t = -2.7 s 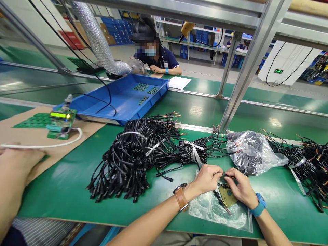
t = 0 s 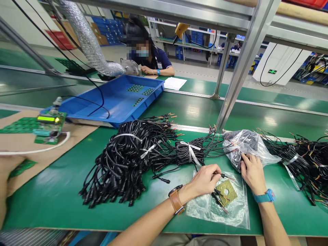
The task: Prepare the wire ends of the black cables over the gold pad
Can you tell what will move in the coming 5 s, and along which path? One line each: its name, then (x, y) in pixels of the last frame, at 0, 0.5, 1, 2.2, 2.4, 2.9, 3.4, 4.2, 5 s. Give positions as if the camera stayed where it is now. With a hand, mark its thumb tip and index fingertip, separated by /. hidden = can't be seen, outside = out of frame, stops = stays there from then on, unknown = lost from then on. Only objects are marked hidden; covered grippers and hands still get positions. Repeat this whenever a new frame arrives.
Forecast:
black cable with stripped wire ends: (221, 175) (221, 173) (221, 173) (220, 171) (221, 171) (222, 173) (222, 173) (203, 197) (203, 197)
right hand: (243, 161)/(240, 154) (243, 160)/(240, 157) (242, 160)/(240, 158) (240, 166)/(238, 164) (229, 174)/(227, 170) (225, 176)/(223, 176) (224, 176)/(223, 177) (238, 166)/(237, 165) (243, 162)/(242, 159)

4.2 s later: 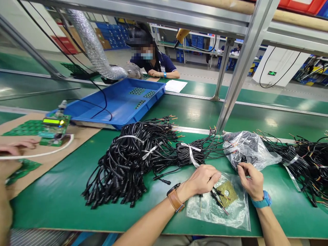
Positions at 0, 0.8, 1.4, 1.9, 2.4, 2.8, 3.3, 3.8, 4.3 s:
black cable with stripped wire ends: hidden (224, 171) (221, 177) (222, 180) (222, 179) (223, 179) (223, 177) (221, 171) (222, 171)
right hand: (239, 168)/(238, 167) (243, 163)/(243, 160) (234, 168)/(233, 166) (227, 179)/(227, 185) (227, 178)/(227, 184) (226, 180)/(226, 186) (233, 170)/(231, 171) (236, 167)/(233, 165) (235, 168)/(232, 166)

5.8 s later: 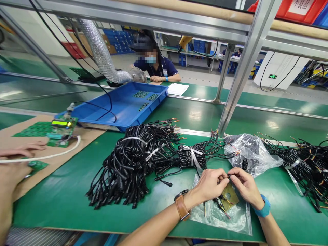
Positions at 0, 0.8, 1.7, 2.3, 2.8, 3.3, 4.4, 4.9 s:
black cable with stripped wire ends: (228, 176) (227, 177) (225, 178) (224, 176) (222, 178) (222, 179) (218, 176) (218, 175)
left hand: (226, 181)/(226, 183) (224, 181)/(223, 184) (222, 178)/(220, 182) (220, 177)/(221, 179) (218, 178)/(220, 182) (218, 179)/(219, 183) (218, 175)/(215, 181) unknown
right hand: (231, 176)/(228, 176) (230, 178)/(227, 179) (227, 180)/(225, 181) (226, 181)/(225, 179) (224, 181)/(222, 182) (223, 182)/(221, 183) (215, 182)/(216, 179) (217, 180)/(218, 175)

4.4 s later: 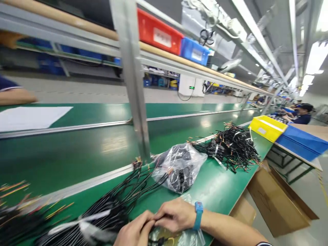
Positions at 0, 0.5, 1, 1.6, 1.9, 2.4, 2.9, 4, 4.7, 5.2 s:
black cable with stripped wire ends: hidden hidden hidden hidden hidden hidden (151, 193) (165, 218) stops
right hand: (152, 231)/(155, 224) (156, 225)/(156, 216) (153, 227)/(155, 222) (160, 220)/(161, 220) (160, 221)/(160, 222) (173, 199)/(171, 195) (183, 181)/(182, 179) (182, 189)/(179, 188) (169, 212)/(170, 220) (169, 209)/(170, 219)

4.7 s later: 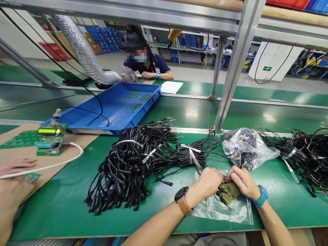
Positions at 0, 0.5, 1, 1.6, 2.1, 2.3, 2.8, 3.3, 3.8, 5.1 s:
black cable with stripped wire ends: (225, 178) (226, 177) (225, 177) (226, 175) (226, 173) (228, 176) (228, 171) (227, 171) (225, 170) (223, 173)
left hand: (219, 180)/(218, 183) (222, 180)/(219, 182) (221, 181)/(219, 181) (221, 182)/(220, 183) (223, 174)/(227, 172) (229, 178)/(230, 175) (224, 171)/(225, 175) (223, 171)/(225, 175) (221, 172)/(221, 173) (219, 173)/(221, 177)
right hand: (231, 174)/(230, 180) (231, 173)/(229, 180) (230, 174)/(229, 181) (237, 167)/(234, 171) (237, 163)/(233, 159) (234, 165)/(230, 162) (231, 170)/(228, 168) (229, 172)/(226, 170) (229, 171)/(227, 169) (225, 176)/(224, 176)

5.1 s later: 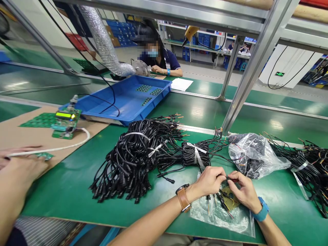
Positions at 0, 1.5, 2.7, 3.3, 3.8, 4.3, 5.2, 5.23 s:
left hand: (223, 177)/(224, 182) (221, 178)/(223, 180) (221, 177)/(222, 180) (223, 176)/(224, 179) (223, 176)/(224, 180) (221, 178)/(223, 182) (225, 173)/(230, 172) (225, 172)/(231, 169)
right hand: (229, 181)/(228, 180) (227, 181)/(227, 182) (227, 182)/(227, 182) (227, 180)/(226, 180) (227, 181)/(227, 181) (226, 182)/(225, 182) (247, 166)/(244, 164) (247, 166)/(244, 165)

